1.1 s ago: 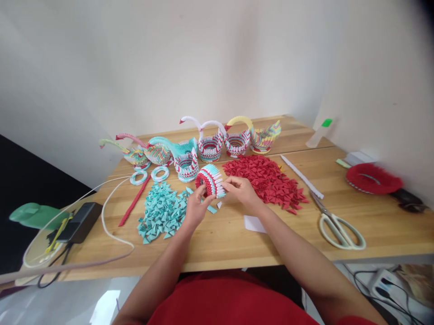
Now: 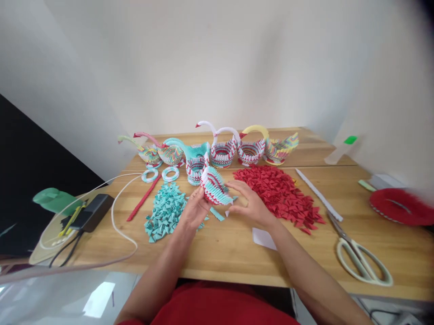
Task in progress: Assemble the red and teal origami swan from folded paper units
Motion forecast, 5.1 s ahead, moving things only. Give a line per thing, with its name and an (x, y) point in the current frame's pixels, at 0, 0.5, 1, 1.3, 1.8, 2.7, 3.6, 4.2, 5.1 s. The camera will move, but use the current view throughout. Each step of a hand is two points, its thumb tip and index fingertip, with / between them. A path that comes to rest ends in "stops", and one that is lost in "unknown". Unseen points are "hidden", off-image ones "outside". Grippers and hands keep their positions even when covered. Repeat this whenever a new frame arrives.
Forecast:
left hand: (206, 186)/(209, 182) (209, 188)/(216, 191) (216, 192)/(216, 188) (211, 189)/(213, 189) (213, 190)/(214, 189) (220, 195)/(219, 188) (223, 200)/(221, 191) (225, 201)/(223, 192) (207, 189)/(207, 183)
right hand: (227, 207)/(225, 185) (227, 202)/(227, 200) (243, 186)/(232, 188) (240, 186)/(231, 189) (229, 198)/(228, 200) (232, 196)/(230, 200) (235, 191)/(231, 197) (231, 194)/(230, 199) (241, 187)/(237, 192)

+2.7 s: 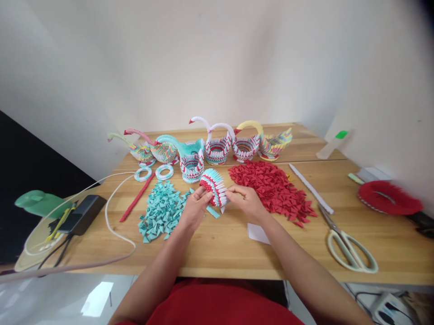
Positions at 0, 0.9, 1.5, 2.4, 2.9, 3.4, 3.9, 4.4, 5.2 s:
red, white and teal origami swan body: (214, 188) (215, 188) (215, 188) (205, 183) (202, 180) (201, 183) (203, 184) (205, 186) (207, 187)
white folded paper unit: hidden hidden hidden (228, 198) (228, 198) (226, 203) (236, 216) (250, 212) (252, 209)
left hand: (214, 193)/(214, 185) (218, 197)/(216, 188) (220, 199)/(218, 189) (201, 187)/(202, 181) (197, 186)/(199, 178) (195, 186)/(196, 182) (197, 186)/(196, 184) (199, 188)/(198, 185) (201, 190)/(201, 185)
right hand: (226, 193)/(225, 198) (230, 188)/(226, 194) (226, 192)/(225, 197) (236, 184)/(232, 189) (239, 200)/(232, 202) (228, 205)/(223, 204) (234, 220)/(236, 215) (250, 209)/(250, 210) (251, 207)/(250, 210)

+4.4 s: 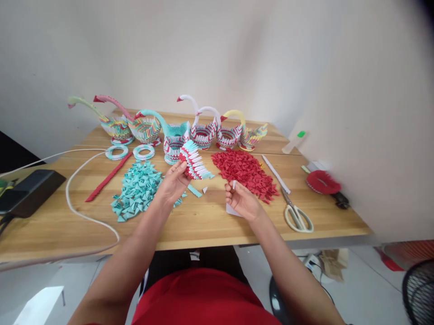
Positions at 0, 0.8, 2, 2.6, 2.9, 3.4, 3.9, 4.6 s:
red, white and teal origami swan body: (193, 162) (195, 163) (202, 164) (202, 164) (201, 165) (199, 159) (196, 158) (192, 161)
left hand: (187, 163)/(186, 160) (190, 164)/(189, 161) (206, 175)/(204, 164) (206, 174)/(205, 167) (205, 173)/(204, 168) (204, 175)/(199, 174) (200, 169)/(198, 166) (192, 162)/(191, 158)
right hand: (233, 184)/(232, 185) (234, 182)/(231, 186) (208, 175)/(211, 157) (206, 175)/(213, 152) (204, 175)/(212, 153) (206, 174)/(213, 148) (202, 170)/(209, 145) (208, 165)/(201, 163)

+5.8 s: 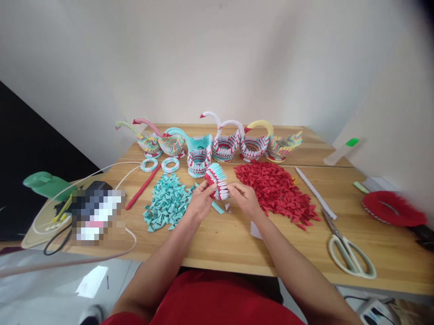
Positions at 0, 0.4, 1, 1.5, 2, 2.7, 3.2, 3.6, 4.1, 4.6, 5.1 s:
left hand: (218, 184)/(217, 177) (217, 184)/(217, 177) (208, 177)/(209, 174) (211, 179)/(212, 177) (214, 181)/(213, 178) (219, 185)/(218, 179) (225, 191)/(222, 183) (224, 190)/(219, 180) (226, 192)/(219, 183) (217, 185)/(214, 175) (217, 186)/(214, 176)
right hand: (229, 187)/(225, 192) (229, 188)/(225, 193) (231, 187)/(224, 188) (224, 192)/(221, 192) (225, 192)/(223, 193) (228, 188)/(226, 191) (227, 188)/(227, 192) (223, 192)/(224, 193) (225, 194)/(225, 193) (236, 203)/(233, 197) (232, 206)/(233, 208)

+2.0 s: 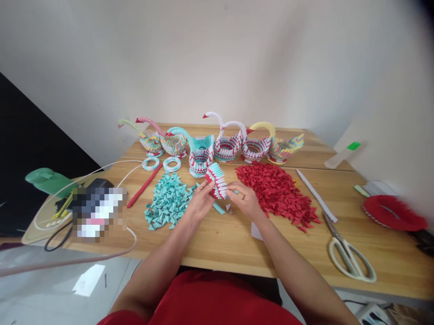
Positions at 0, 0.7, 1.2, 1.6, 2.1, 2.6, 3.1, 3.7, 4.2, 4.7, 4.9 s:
white folded paper unit: hidden hidden hidden hidden hidden hidden hidden (255, 194) (235, 189) (234, 189) (231, 190)
left hand: (216, 181)/(215, 178) (222, 185)/(220, 179) (227, 191)/(224, 183) (226, 190)/(221, 181) (228, 193)/(221, 183) (219, 186)/(216, 176) (219, 186)/(216, 177) (219, 186)/(218, 177) (221, 186)/(219, 178) (221, 186)/(220, 179) (223, 188)/(222, 180)
right hand: (227, 192)/(225, 193) (230, 189)/(227, 192) (229, 188)/(229, 192) (225, 193)/(226, 194) (227, 195)/(226, 193) (237, 203)/(234, 198) (234, 207)/(235, 209) (255, 190)/(251, 193) (236, 187)/(236, 186) (233, 188)/(234, 188) (234, 190)/(235, 189)

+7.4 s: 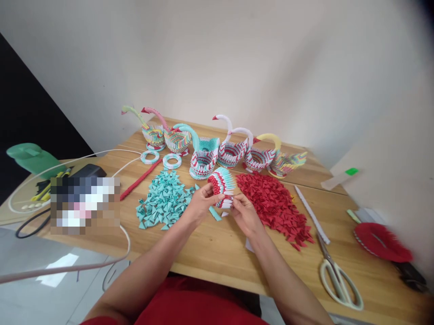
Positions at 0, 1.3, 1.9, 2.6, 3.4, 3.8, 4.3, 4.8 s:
left hand: (227, 195)/(224, 186) (221, 190)/(220, 182) (218, 188)/(218, 181) (229, 200)/(227, 186) (232, 202)/(228, 190) (231, 202)/(227, 190) stops
right hand: (233, 200)/(234, 201) (236, 196)/(228, 194) (228, 203)/(226, 196) (229, 202)/(238, 176) stops

